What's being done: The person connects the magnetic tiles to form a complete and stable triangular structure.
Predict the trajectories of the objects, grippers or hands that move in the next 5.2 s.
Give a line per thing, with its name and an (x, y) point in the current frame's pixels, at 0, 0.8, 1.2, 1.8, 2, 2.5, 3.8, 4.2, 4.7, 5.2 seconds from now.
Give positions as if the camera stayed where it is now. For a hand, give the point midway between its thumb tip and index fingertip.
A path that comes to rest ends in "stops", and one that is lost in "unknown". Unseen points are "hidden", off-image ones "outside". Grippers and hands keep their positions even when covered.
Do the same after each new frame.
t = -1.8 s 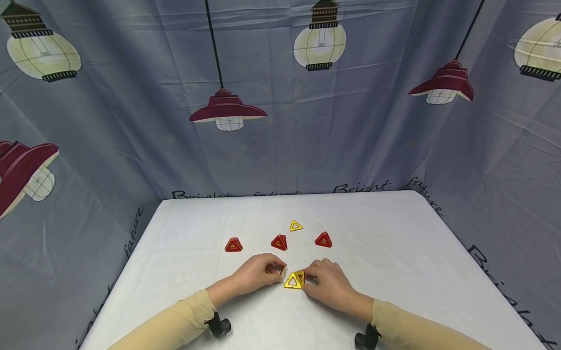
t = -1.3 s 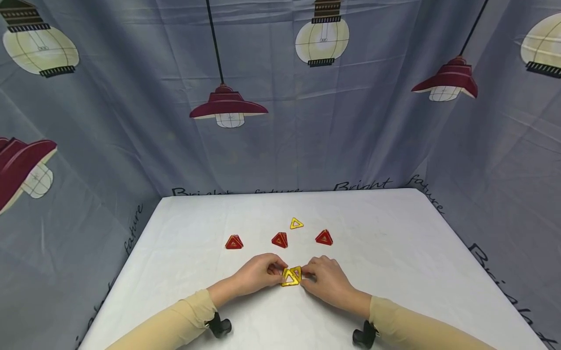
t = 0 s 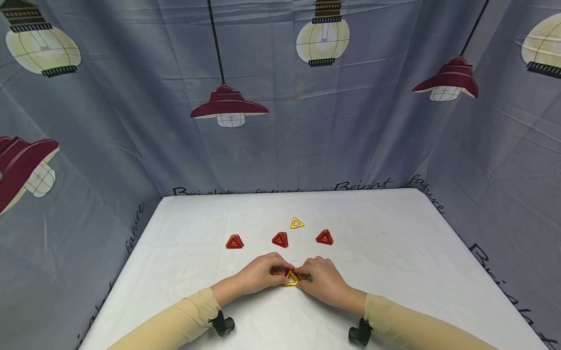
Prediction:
red and yellow magnetic tile assembly: (291, 278) (290, 280) (285, 279) (274, 276) stops
yellow and red triangular magnetic tile: (296, 224) (296, 224) (296, 224) (296, 224) (296, 224) (296, 224) (298, 233) (300, 246) (306, 263) (307, 271)
left hand: (297, 277) (290, 276) (285, 278) (275, 276) stops
right hand: (301, 280) (303, 278) (299, 276) (300, 262) (302, 248) (311, 222) (298, 246) (303, 262) (313, 280) (315, 284)

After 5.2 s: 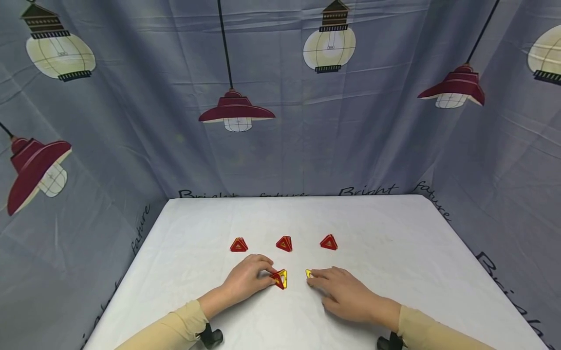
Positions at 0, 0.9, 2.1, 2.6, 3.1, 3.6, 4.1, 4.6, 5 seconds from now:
yellow and red triangular magnetic tile: (311, 275) (313, 276) (304, 278) (299, 279) (299, 281) (289, 278) stops
right hand: (320, 289) (315, 280) (306, 283) (301, 285) (301, 285) (293, 280) stops

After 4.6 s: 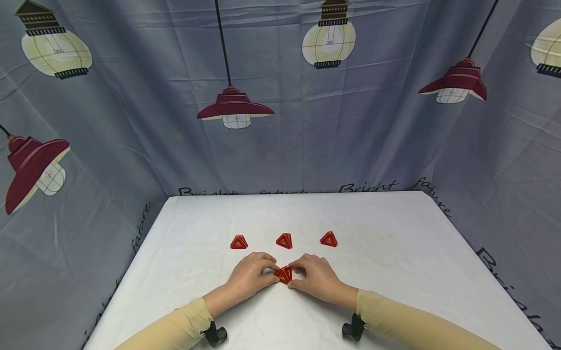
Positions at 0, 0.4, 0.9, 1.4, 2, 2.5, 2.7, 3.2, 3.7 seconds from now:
red and yellow magnetic tile assembly: (283, 275) (283, 276) (283, 275) (283, 275) (287, 275) (310, 274) (322, 272) (347, 262) (360, 250)
yellow and red triangular magnetic tile: (288, 274) (289, 275) (289, 274) (289, 274) (292, 274) (315, 272) (327, 270) (351, 261) (365, 249)
left hand: (284, 276) (284, 276) (284, 277) (284, 277) (287, 278) (309, 276) (322, 275) (348, 266) (360, 257)
right hand: (293, 278) (294, 278) (294, 277) (293, 276) (297, 277) (320, 276) (331, 275) (357, 267) (373, 257)

